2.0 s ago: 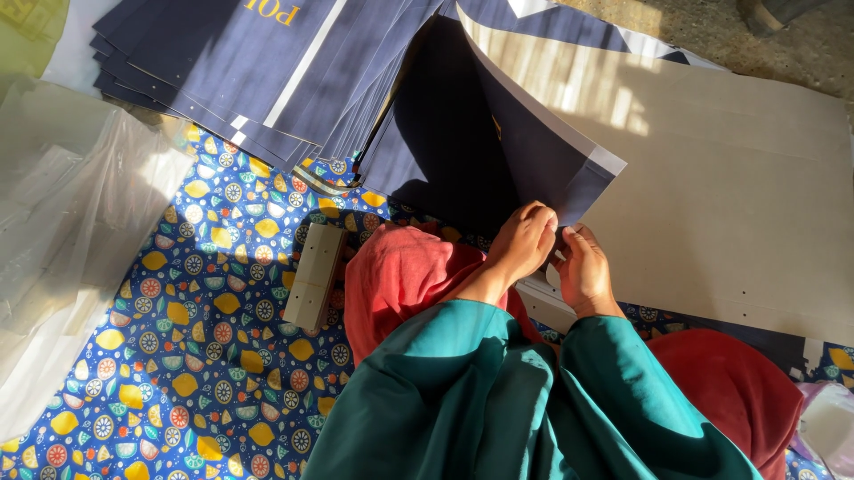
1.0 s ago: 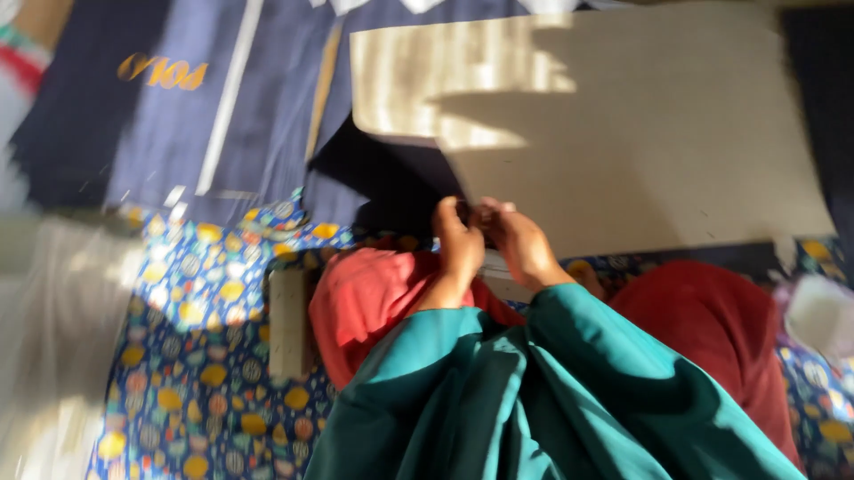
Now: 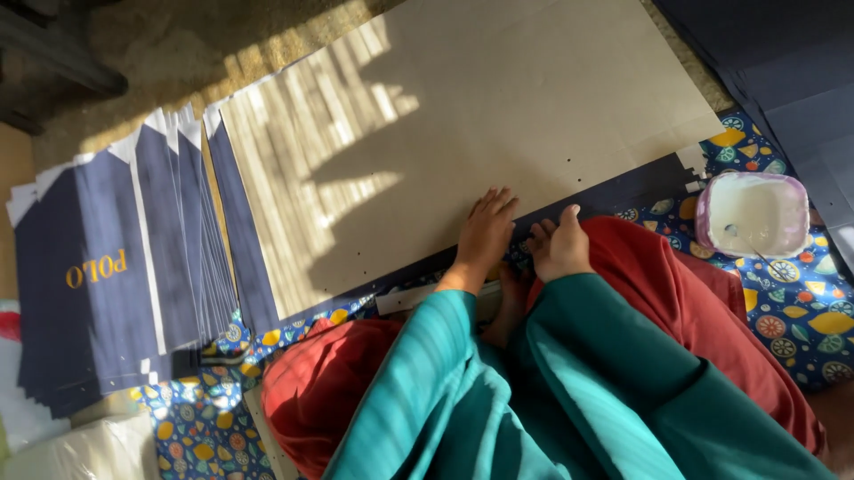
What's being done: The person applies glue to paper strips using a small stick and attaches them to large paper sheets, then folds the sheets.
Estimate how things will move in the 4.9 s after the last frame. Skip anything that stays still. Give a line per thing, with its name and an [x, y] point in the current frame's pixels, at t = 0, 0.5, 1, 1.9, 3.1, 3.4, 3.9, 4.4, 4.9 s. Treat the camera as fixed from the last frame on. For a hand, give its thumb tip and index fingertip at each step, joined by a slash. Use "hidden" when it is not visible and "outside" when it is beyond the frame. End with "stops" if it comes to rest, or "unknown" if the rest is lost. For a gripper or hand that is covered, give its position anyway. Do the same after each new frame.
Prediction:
large navy and beige paper sheet: [460, 133] [469, 134] [459, 138] [467, 143] [433, 156] stops
cardboard strip with holes: hidden hidden hidden hidden hidden hidden [476, 283] [483, 262] [567, 242]
left hand: [511, 222]/[515, 200] [512, 210]/[519, 195] [488, 200]/[497, 192] [490, 205]/[500, 198] [469, 294]/[468, 294] [482, 303]/[480, 306] [472, 305]/[464, 276] [469, 292]/[460, 280] [509, 286]/[514, 268]
right hand: [573, 209]/[564, 222] [555, 202]/[560, 210] [516, 199]/[516, 189] [534, 199]/[524, 195] [486, 259]/[487, 249] [486, 262]/[487, 246] [479, 281]/[478, 253] [521, 219]/[520, 217] [820, 271]/[809, 263]

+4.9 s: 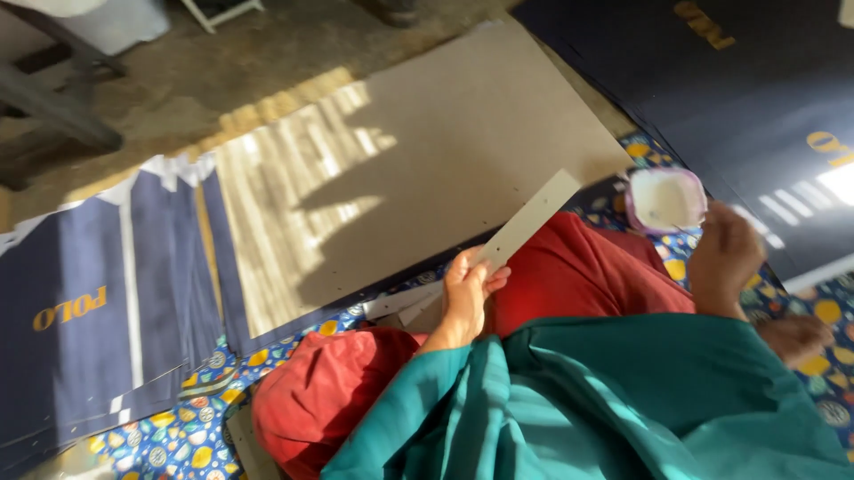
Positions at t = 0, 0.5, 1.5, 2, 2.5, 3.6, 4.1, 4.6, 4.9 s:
cardboard strip with holes: [526, 223] [568, 235] stops
small glue applicator stick: [674, 221] [673, 219] [660, 207] [661, 207] [664, 210] [658, 213] [658, 211] [678, 201] [639, 213]
left hand: [484, 266]/[487, 252] [523, 263]/[522, 254] stops
right hand: [711, 220]/[703, 216] [667, 233]/[689, 217] [654, 206]/[658, 200] [671, 205]/[669, 206] [676, 211]/[672, 214] [669, 212]/[665, 213] [670, 212]/[666, 213] [696, 212]/[690, 209] [659, 217]/[658, 213]

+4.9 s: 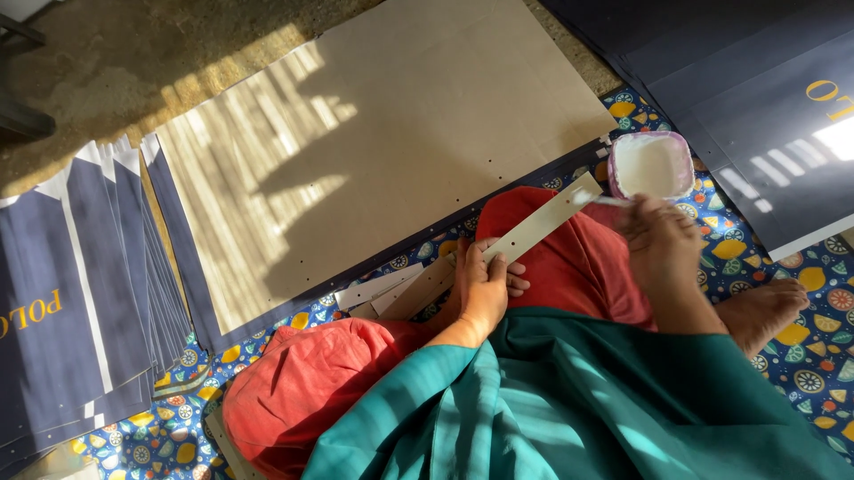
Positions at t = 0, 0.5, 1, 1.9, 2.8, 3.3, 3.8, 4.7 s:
small glue applicator stick: [623, 203] [599, 220] [567, 241] [594, 226] [542, 253] [593, 227] [585, 218] [549, 261]
right hand: [645, 204]/[645, 200] [599, 219]/[598, 215] [562, 240]/[556, 239] [595, 228]/[589, 231] [554, 257]/[546, 255] [595, 229]/[588, 228] [588, 217]/[581, 217] [550, 262]/[542, 259]

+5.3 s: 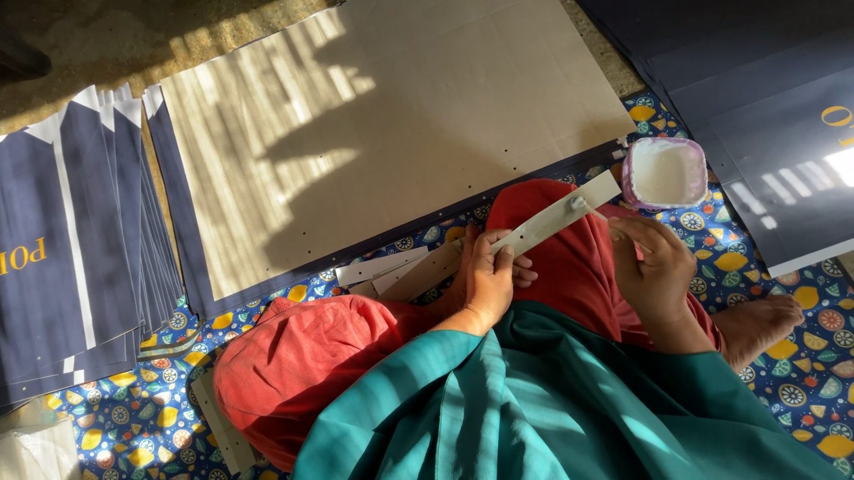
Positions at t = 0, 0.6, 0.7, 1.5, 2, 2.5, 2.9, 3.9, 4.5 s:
cardboard strip with holes: [556, 216] [557, 215] [556, 214] [364, 198] stops
cardboard strip with holes: hidden hidden hidden hidden [436, 248] [544, 249] [430, 254] [441, 260] [435, 261]
small glue applicator stick: [614, 225] [601, 237] [583, 253] [637, 225] [619, 231] [606, 231] [599, 227] [604, 224] [606, 218]
left hand: [507, 249]/[509, 235] [507, 249]/[509, 234] [507, 249]/[509, 234] [367, 234]/[348, 230] [443, 272]/[423, 249] [545, 273]/[529, 246] [437, 265]/[422, 252] [444, 279]/[433, 268] [439, 281]/[433, 271]
right hand: [617, 231]/[603, 227] [610, 244]/[599, 240] [590, 255]/[579, 250] [643, 225]/[640, 227] [629, 229]/[625, 226] [623, 234]/[614, 229] [614, 228]/[607, 222] [621, 225]/[615, 216] [623, 221]/[616, 213]

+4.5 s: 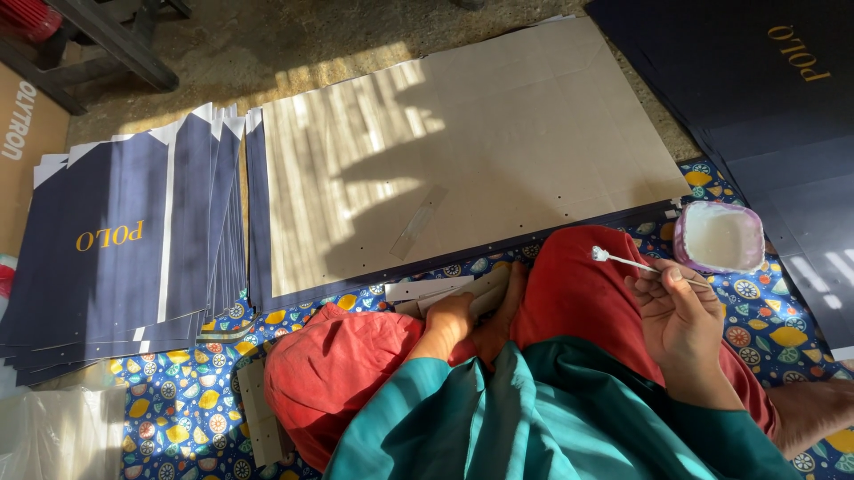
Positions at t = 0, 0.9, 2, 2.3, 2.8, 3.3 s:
cardboard strip with holes: [474, 293] [593, 289] [576, 268] [582, 272] [567, 279] [565, 286]
small glue applicator stick: [651, 268] [658, 277] [644, 285] [621, 291] [591, 306] [609, 296]
left hand: [475, 313]/[471, 303] [561, 315]/[562, 295] [537, 294]/[543, 275] [541, 297]/[544, 279] [533, 302]/[539, 286] [532, 306]/[539, 291]
right hand: [668, 272]/[661, 264] [676, 278]/[665, 273] [657, 286]/[652, 281] [627, 289]/[625, 284] [585, 316]/[587, 312] [614, 299]/[609, 294]

